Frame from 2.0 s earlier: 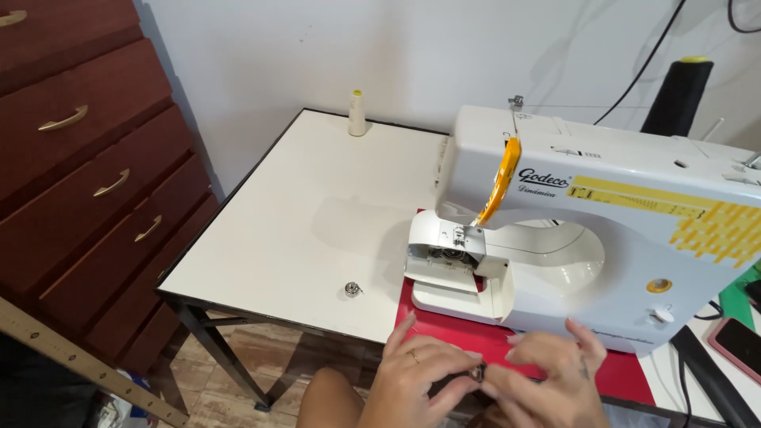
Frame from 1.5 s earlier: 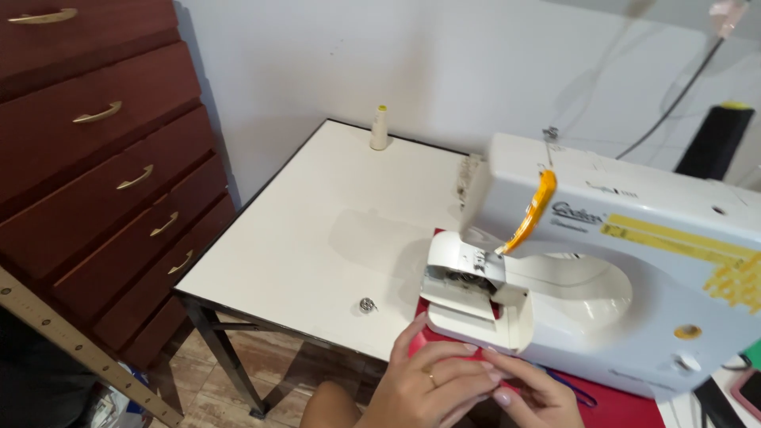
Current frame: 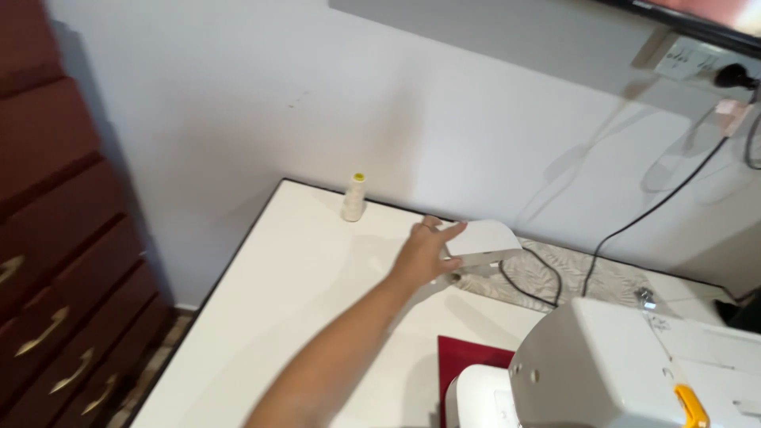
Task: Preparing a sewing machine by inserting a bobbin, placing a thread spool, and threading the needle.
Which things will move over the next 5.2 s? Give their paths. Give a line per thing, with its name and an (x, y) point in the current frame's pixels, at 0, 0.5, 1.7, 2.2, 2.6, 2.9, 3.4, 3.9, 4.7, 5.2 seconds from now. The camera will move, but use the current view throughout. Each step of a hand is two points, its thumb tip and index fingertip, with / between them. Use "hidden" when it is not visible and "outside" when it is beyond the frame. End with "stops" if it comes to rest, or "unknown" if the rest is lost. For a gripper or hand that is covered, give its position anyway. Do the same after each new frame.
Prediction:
white plastic accessory box: (482, 243) outside outside outside outside outside outside outside outside outside
left hand: (458, 265)/(463, 227) outside outside outside outside outside outside outside outside outside

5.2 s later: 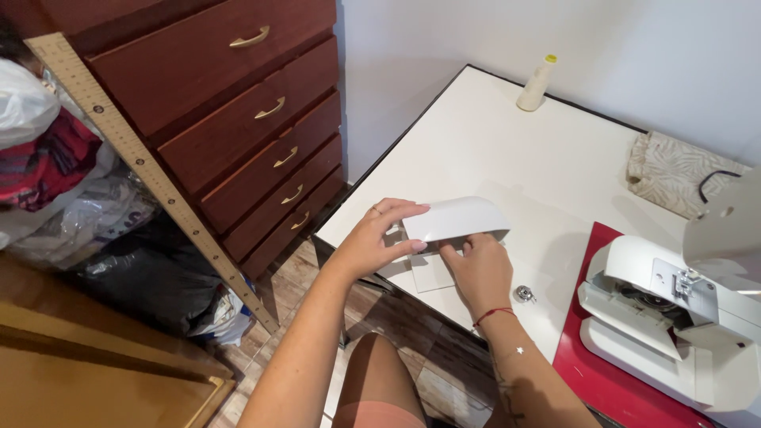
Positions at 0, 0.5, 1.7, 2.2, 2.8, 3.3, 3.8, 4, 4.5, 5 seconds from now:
white plastic accessory box: (455, 225) (454, 219) (455, 220) (443, 219) (448, 219) (476, 234) stops
left hand: (424, 246)/(424, 210) (424, 240)/(424, 207) (420, 219)/(424, 197) (418, 220)/(424, 197) (428, 249)/(428, 205) (457, 249)/(457, 218) outside outside outside outside
right hand: (445, 247)/(461, 260) (447, 245)/(453, 247) (479, 284)/(492, 257) (462, 259)/(454, 205) (462, 237)/(459, 216) (644, 369)/(643, 355) outside outside outside unknown

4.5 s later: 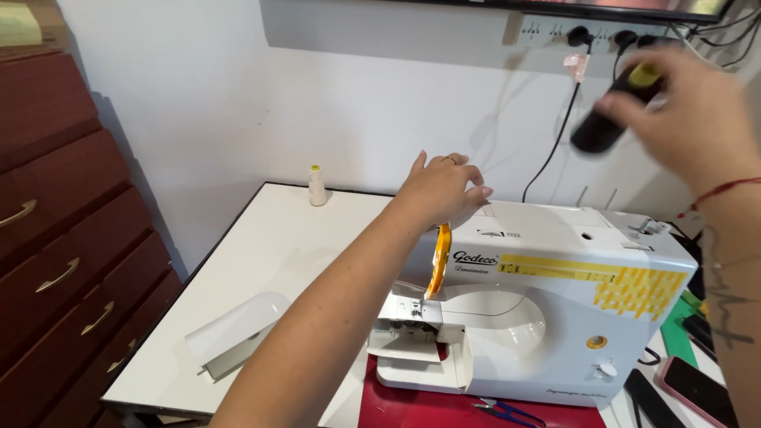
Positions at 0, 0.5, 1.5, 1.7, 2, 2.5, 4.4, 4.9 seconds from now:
black thread cone: (616, 109) (717, 77) outside (475, 420) outside outside (291, 171) (292, 180)
left hand: (489, 189)/(480, 190) (506, 282)/(526, 315) outside outside outside (424, 424)/outside (306, 167)/(284, 143) (320, 167)/(312, 159)
right hand: (600, 102)/(623, 68) outside outside/(632, 426) outside outside outside unknown

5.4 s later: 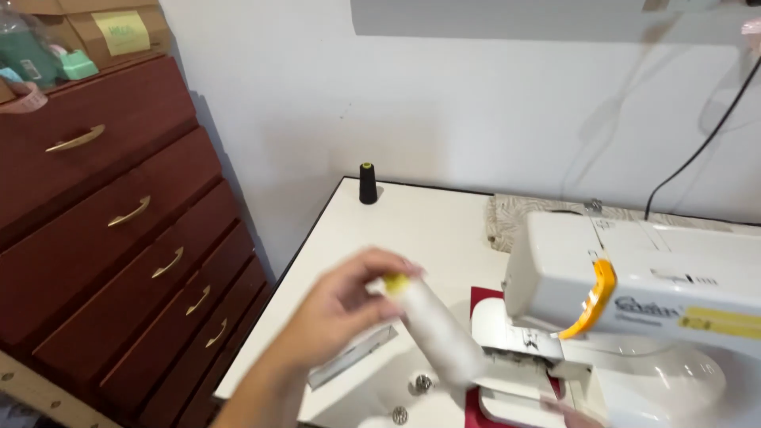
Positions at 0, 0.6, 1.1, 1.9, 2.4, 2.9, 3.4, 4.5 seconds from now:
white thread cone: (435, 329) outside outside outside outside outside outside outside
left hand: (402, 306)/(410, 269) outside/(499, 398) outside (488, 404)/(497, 401) outside outside (671, 168)/(672, 171) (591, 192)/(589, 202)
right hand: outside/(543, 372) outside/(585, 427) outside outside outside outside outside outside

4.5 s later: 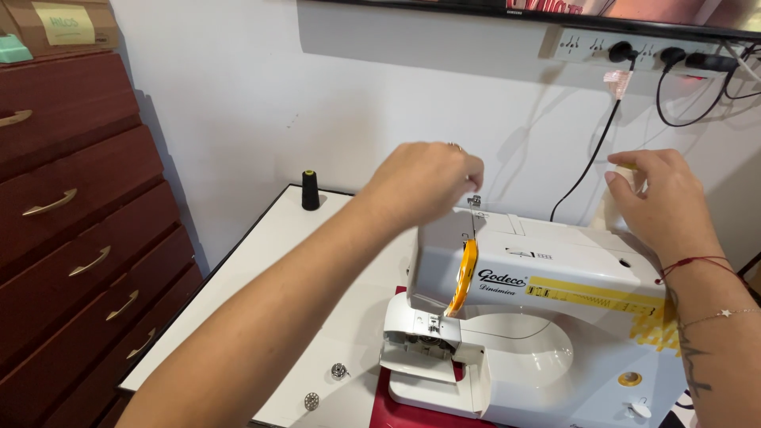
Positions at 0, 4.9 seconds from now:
left hand: (464, 182)/(466, 192) outside
right hand: (616, 176)/(609, 162) (464, 385)/(454, 389)

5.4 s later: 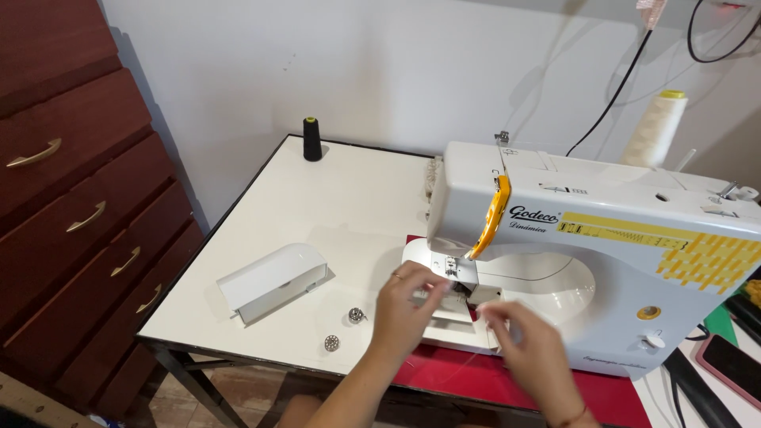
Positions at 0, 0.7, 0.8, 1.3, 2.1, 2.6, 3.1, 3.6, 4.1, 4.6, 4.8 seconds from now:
metal bobbin with white thread: (331, 342) (331, 342) (331, 342) (331, 342) (331, 342) (332, 340) (351, 341) (375, 367) (385, 368) (396, 367) (417, 390)
left hand: (448, 286)/(448, 288) (433, 264)/(431, 266) (434, 264)/(432, 265) (437, 305)/(440, 302) (313, 373)/(324, 370) (343, 347)/(339, 326) (353, 353)/(348, 323) (375, 376)/(380, 341) (377, 367)/(383, 353) (403, 381)/(391, 360) (419, 408)/(412, 378)
right hand: (485, 316)/(479, 312) (466, 271)/(489, 271) (464, 275)/(476, 274) (489, 334)/(490, 334) (566, 380)/(572, 367) (430, 364)/(421, 357) (358, 363)/(346, 329) (386, 373)/(377, 367) (420, 364)/(413, 365) (455, 387)/(449, 390) (483, 361)/(477, 368)

